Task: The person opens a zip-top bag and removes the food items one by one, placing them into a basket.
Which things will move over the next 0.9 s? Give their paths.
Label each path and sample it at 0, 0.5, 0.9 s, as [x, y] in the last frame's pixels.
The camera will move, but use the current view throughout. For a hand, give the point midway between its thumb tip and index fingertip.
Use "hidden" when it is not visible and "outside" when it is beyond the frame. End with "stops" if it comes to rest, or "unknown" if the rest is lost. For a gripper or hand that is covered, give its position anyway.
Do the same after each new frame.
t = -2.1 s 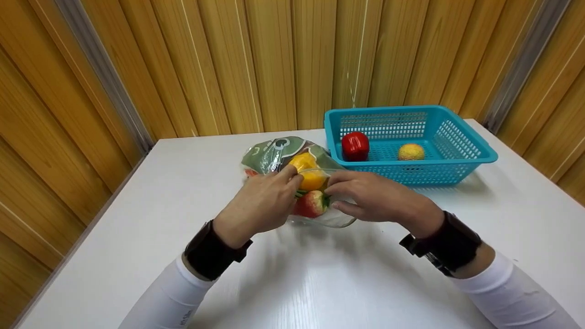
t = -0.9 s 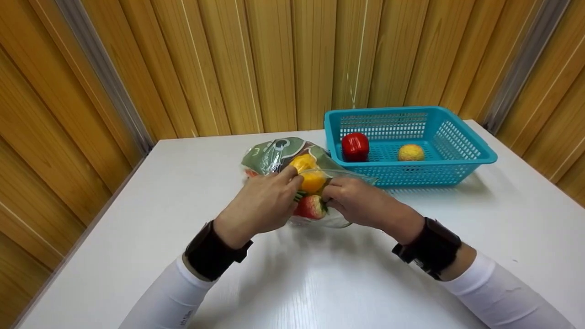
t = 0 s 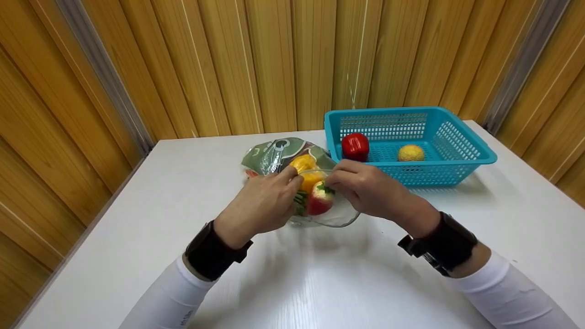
strawberry: [320, 199] [328, 187] [341, 162]
right hand: [334, 194] [345, 176] [363, 150]

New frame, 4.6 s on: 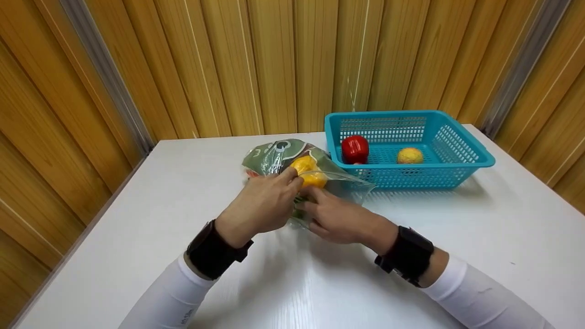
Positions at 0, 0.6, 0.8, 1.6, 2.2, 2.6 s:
carrot with green top: hidden hidden hidden [300, 193] [313, 181] [320, 187]
right hand: [305, 219] [292, 209] [295, 214] [317, 204] [332, 183] [336, 180]

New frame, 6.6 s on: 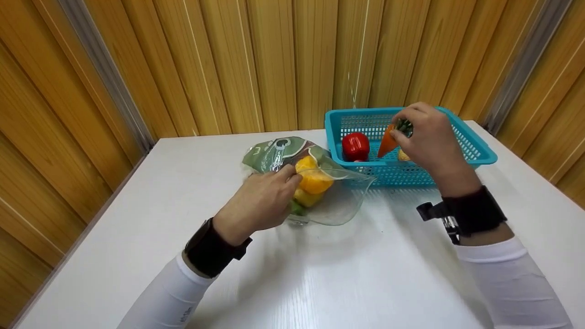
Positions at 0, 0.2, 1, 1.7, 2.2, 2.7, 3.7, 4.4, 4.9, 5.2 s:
carrot with green top: [389, 141] [386, 145] [383, 144] [382, 141] [383, 140] [383, 143] [380, 151] [374, 156] stops
right hand: [398, 132] [400, 137] [398, 139] [395, 141] [397, 145] [397, 150] [395, 159] [394, 159] [385, 146] [374, 146]

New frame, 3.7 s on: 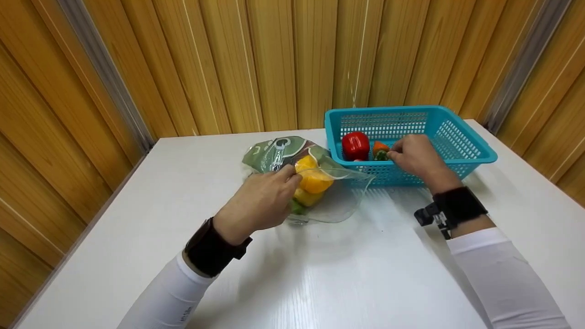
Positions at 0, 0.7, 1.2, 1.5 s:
right hand: [394, 158] [394, 158] [385, 146] [374, 145]

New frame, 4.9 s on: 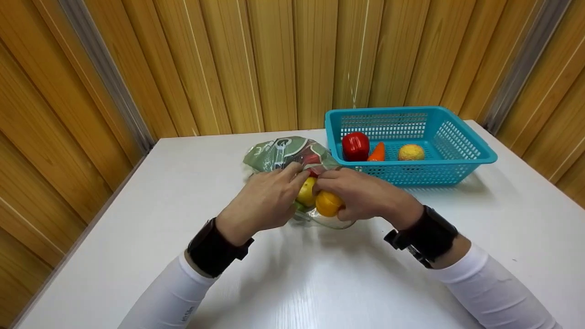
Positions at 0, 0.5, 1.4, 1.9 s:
yellow bell pepper: [329, 203] [329, 199] [346, 174] [362, 151]
right hand: [333, 210] [329, 202] [351, 173] [367, 149]

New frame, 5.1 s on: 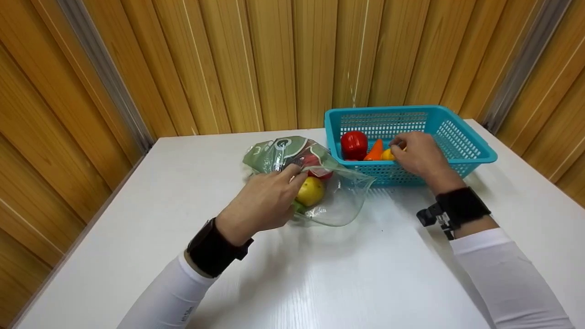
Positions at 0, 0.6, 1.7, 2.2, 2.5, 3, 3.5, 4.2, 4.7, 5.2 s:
yellow bell pepper: [389, 155] hidden [419, 160] stops
round yellow-green fruit: [309, 191] [309, 191] [309, 191] [309, 191] [309, 191] [309, 191] [309, 191] [309, 196] [310, 199] [312, 205]
right hand: [397, 150] [400, 152] [368, 153] [343, 174] [338, 179] [333, 185] [325, 200] [316, 208] [317, 208] [315, 214]

